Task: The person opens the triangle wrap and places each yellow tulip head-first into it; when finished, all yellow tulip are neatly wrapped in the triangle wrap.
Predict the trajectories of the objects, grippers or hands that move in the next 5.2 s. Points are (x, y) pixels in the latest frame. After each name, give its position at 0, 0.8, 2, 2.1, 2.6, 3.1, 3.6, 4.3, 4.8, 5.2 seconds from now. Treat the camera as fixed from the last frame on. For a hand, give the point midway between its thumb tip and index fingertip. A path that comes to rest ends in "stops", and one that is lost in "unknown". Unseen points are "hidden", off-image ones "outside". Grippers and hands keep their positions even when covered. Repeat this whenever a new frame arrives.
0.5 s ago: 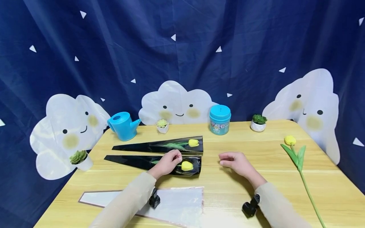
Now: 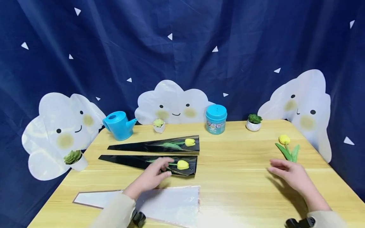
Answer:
yellow tulip: (293, 163) (294, 175) (284, 168) (281, 168) (260, 165) (245, 163) (237, 161) (231, 162) (216, 169) (211, 173)
white triangle wrap: (144, 203) (142, 198) (140, 195) (141, 195) (142, 193) stops
left hand: (172, 168) (170, 196) (170, 191) (171, 190) (172, 186) (173, 185) (172, 185) (172, 185) (173, 190) (174, 189)
right hand: (269, 165) (294, 179) (283, 171) (279, 171) (255, 168) (241, 164) (229, 163) (223, 162) (207, 172) (199, 177)

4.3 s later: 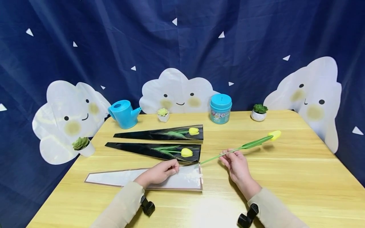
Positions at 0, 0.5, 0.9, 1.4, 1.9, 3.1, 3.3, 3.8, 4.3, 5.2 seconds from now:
yellow tulip: (234, 151) (219, 157) (214, 161) (212, 165) (214, 168) (217, 172) (216, 173) (207, 174) (201, 174) (197, 174)
left hand: (176, 173) (177, 178) (178, 177) (177, 177) (177, 177) (177, 177) (177, 176) (179, 176) (181, 176) (183, 175)
right hand: (227, 152) (210, 161) (202, 166) (208, 172) (226, 163) (224, 170) (223, 172) (215, 175) (209, 176) (206, 175)

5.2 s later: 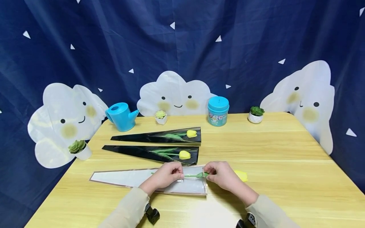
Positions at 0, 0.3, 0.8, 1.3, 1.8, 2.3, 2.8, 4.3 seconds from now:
yellow tulip: (195, 176) (190, 176) (189, 178) (189, 177) (188, 177) (183, 178) (178, 179) (168, 180)
right hand: (205, 177) (202, 176) (212, 173) (218, 177) (218, 179) (212, 179) (205, 184) (200, 181)

